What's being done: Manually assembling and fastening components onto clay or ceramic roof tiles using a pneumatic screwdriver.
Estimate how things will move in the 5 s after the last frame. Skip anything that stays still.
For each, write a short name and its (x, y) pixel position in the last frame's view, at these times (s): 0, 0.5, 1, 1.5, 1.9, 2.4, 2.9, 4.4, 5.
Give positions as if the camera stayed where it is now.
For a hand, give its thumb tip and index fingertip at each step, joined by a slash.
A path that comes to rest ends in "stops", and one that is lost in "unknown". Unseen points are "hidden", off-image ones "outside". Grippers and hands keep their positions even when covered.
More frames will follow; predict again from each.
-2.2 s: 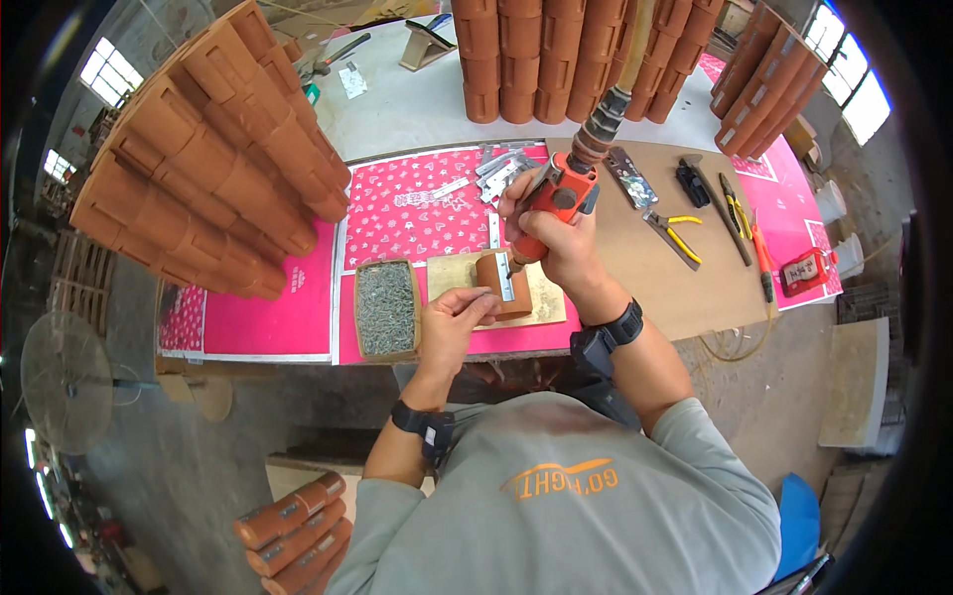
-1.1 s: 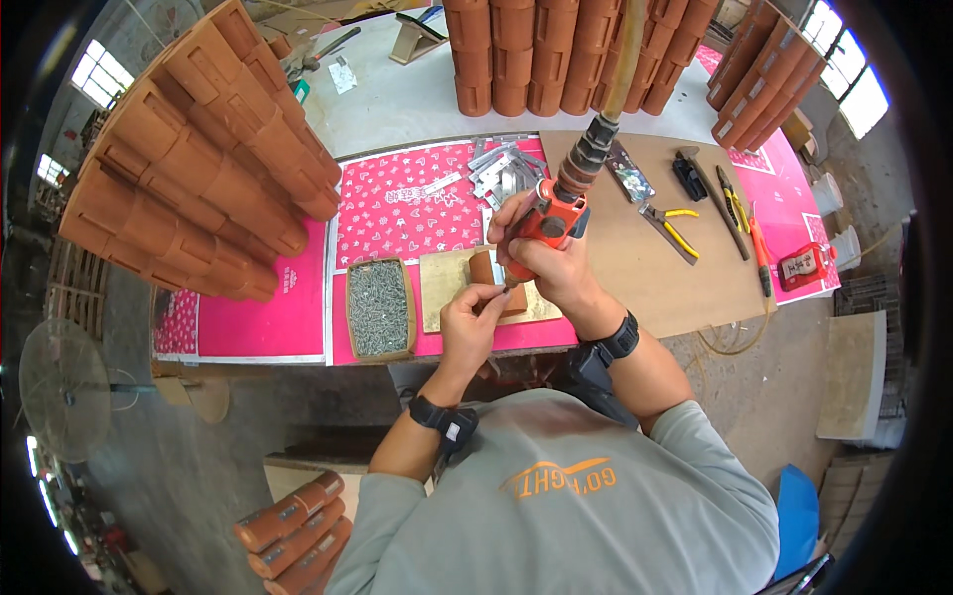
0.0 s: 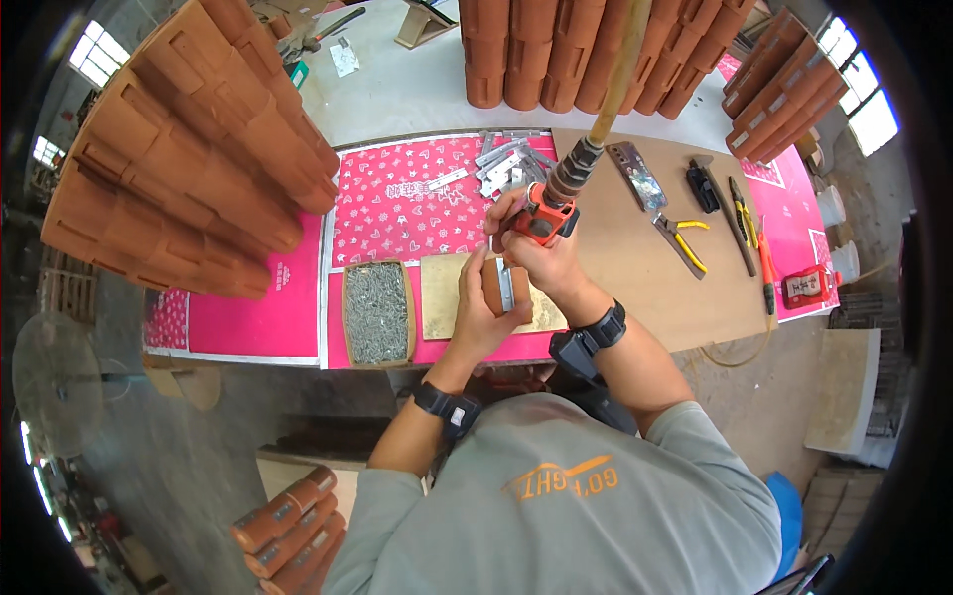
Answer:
orange pneumatic screwdriver: (545, 217) (535, 216) (558, 217) (567, 247) (565, 256) (618, 433) (701, 469) (571, 197) (583, 197)
terracotta cylindrical piece: (506, 289) (506, 286) (509, 284) (507, 284) (501, 283) (490, 283) (485, 282) (334, 591) outside
left hand: (527, 303)/(482, 252) (533, 306)/(486, 250) (530, 314)/(489, 244) (499, 317)/(490, 245) (493, 318)/(470, 249) (483, 290)/(459, 257) (471, 287)/(451, 254) (337, 559)/(325, 584) outside
right hand: (508, 241)/(505, 215) (501, 241)/(498, 224) (524, 240)/(520, 210) (544, 260)/(543, 241) (537, 268)/(538, 253) (618, 565)/(611, 483) (721, 587)/(699, 503) (538, 201)/(539, 198) (547, 200)/(548, 200)

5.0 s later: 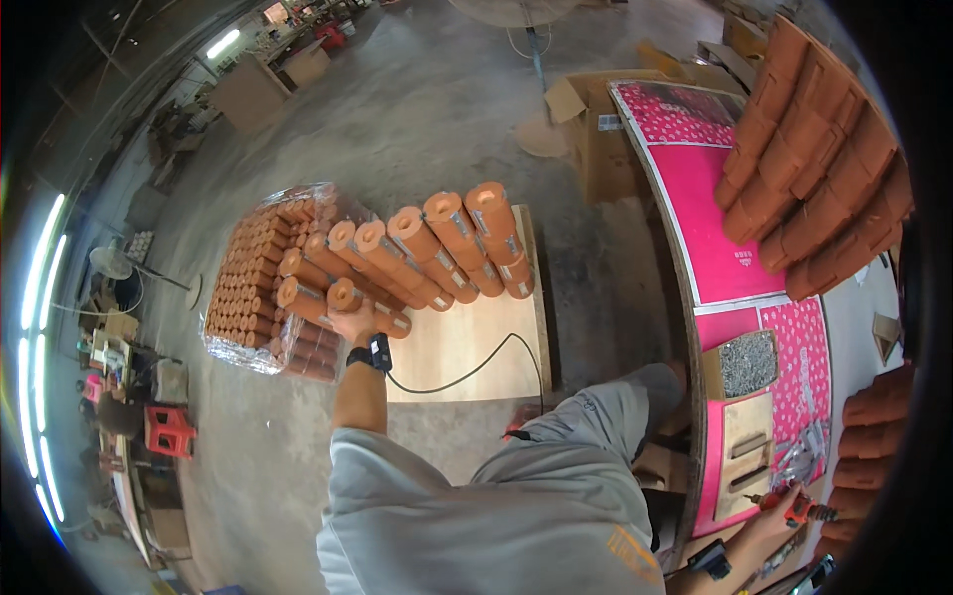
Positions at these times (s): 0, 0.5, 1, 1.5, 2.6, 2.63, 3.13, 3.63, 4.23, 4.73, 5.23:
orange pneumatic screwdriver: (800, 509) (797, 512) (790, 529) (787, 490) (775, 494) (775, 494) (775, 498) (780, 491) (777, 527) (771, 518) (766, 515)
terracotta cylindrical piece: (820, 80) (820, 80) (820, 80) (820, 80) (820, 79) (818, 79) (809, 81) (873, 229) (755, 466) stops
left hand: (365, 298)/(329, 301) (371, 298)/(332, 302) (424, 300)/(401, 291) (614, 580)/(642, 576) (815, 109)/(776, 50) (813, 111)/(773, 52) (812, 115)/(773, 68) (835, 242)/(835, 175) (760, 462)/(760, 433) (753, 462)/(756, 429) (762, 431)/(768, 414)
right hand: (802, 483)/(799, 484) (800, 489)/(791, 492) (793, 502)/(790, 499) (785, 470)/(785, 471) (774, 473)/(777, 476) (775, 474)/(778, 477) (775, 477)/(777, 480) (776, 468)/(776, 474) (780, 506)/(782, 508) (773, 500)/(775, 505) (765, 501)/(774, 501)

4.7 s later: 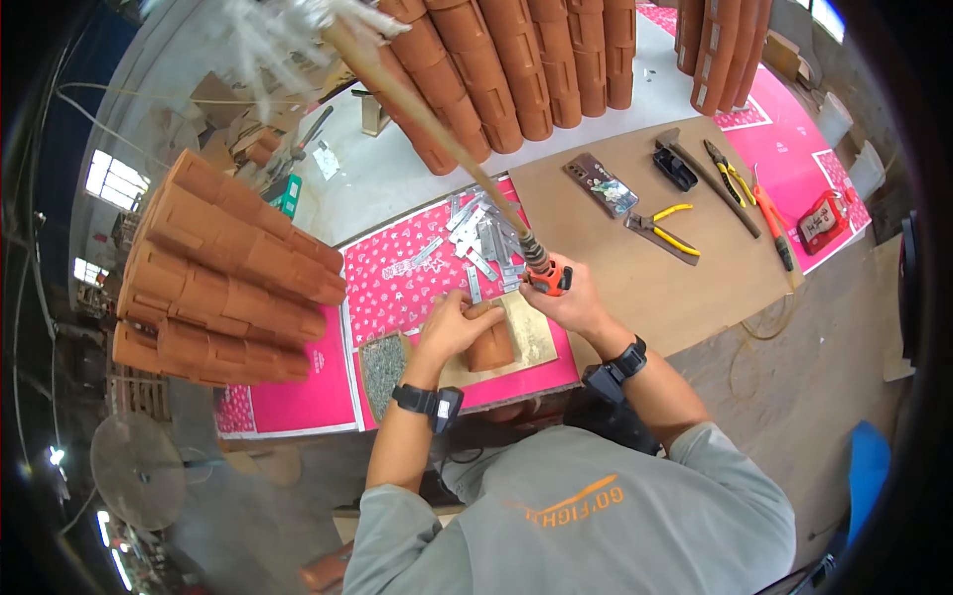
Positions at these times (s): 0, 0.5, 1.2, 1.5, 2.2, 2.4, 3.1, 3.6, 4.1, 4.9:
orange pneumatic screwdriver: (546, 277) (543, 290) (561, 277) (579, 273) (567, 270) (561, 278) (559, 276) (561, 272) (566, 271) (555, 257)
flat metal strip: (474, 284) (467, 279) (482, 287) (486, 295) (494, 329) (490, 329) (480, 333) (471, 339) stops
left hand: (496, 313)/(469, 310) (475, 291)/(459, 286) (492, 292)/(480, 265) (502, 294)/(487, 272) (500, 310)/(490, 300) (493, 313)/(482, 303) (479, 320)/(476, 309) (402, 368)/(393, 359) (400, 369)/(395, 369) (439, 361)/(441, 353)
right hand: (523, 289)/(530, 279) (522, 306)/(525, 287) (533, 290)/(538, 279) (544, 282)/(550, 275) (537, 284)/(543, 273) (533, 289)/(538, 277) (531, 289)/(536, 278) (533, 287)/(538, 274) (536, 287)/(541, 274) (520, 280)/(520, 267)

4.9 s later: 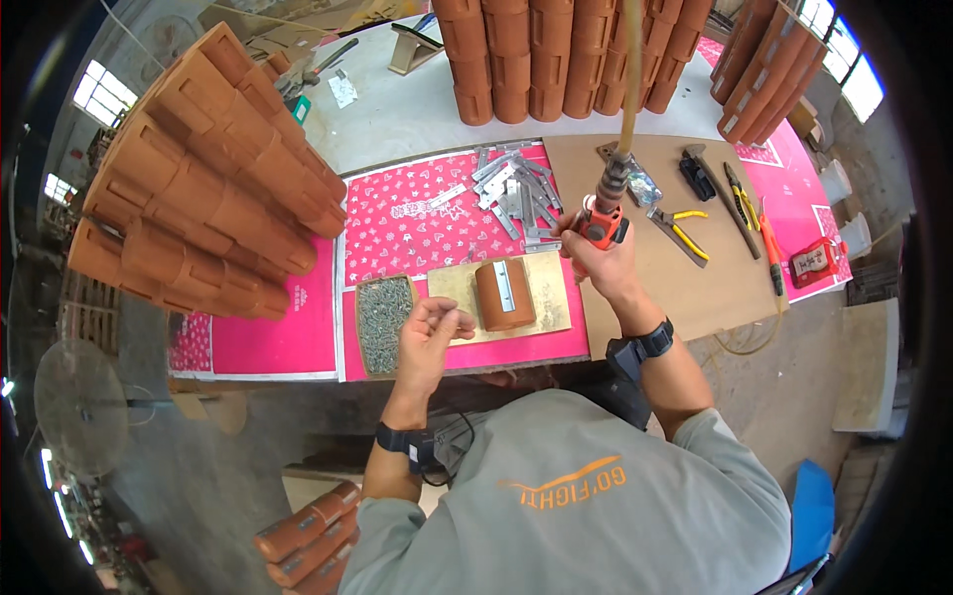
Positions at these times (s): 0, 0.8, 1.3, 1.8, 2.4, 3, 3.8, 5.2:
orange pneumatic screwdriver: (600, 223) (552, 233) (552, 244) (537, 229) (532, 246) (526, 251) (527, 244) (531, 218)
small screw: (451, 309) (509, 317) (514, 320) (507, 294) hidden hidden hidden hidden
left hand: (451, 312)/(454, 304) (506, 324)/(509, 320) (514, 329)/(510, 324) (509, 303)/(504, 293) (517, 312)/(501, 289) (506, 321)/(468, 281) (397, 315)/(392, 321) (494, 312)/(496, 298)
right hand: (561, 239)/(563, 226) (504, 251)/(507, 238) (508, 259)/(511, 246) (493, 247)/(495, 238) (494, 267)/(491, 256) (484, 272)/(493, 267) (487, 266)/(488, 257) (487, 235)/(486, 222)

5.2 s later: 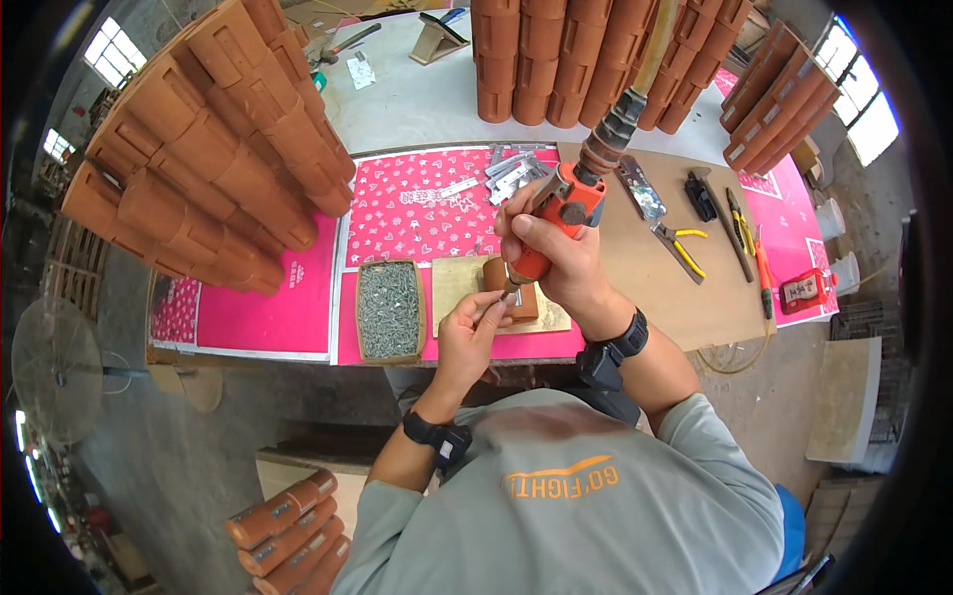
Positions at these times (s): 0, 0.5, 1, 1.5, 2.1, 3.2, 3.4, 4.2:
orange pneumatic screwdriver: (561, 213) (562, 222) (556, 211) (550, 207) (541, 218) (569, 244) (579, 250) (578, 267)
small screw: (503, 296) (509, 298) (511, 271) (513, 266) hidden hidden hidden hidden
left hand: (499, 306)/(502, 292) (505, 307)/(508, 300) (512, 281)/(507, 274) (511, 277)/(507, 263) (543, 309)/(494, 250) (517, 319)/(511, 250) (502, 323)/(482, 253) (504, 237)/(521, 232)
right hand: (518, 223)/(516, 211) (520, 232)/(521, 225) (513, 221)/(516, 210) (507, 218)/(509, 209) (497, 232)/(506, 225) (545, 260)/(542, 244) (553, 264)/(552, 252) (555, 271)/(558, 258)

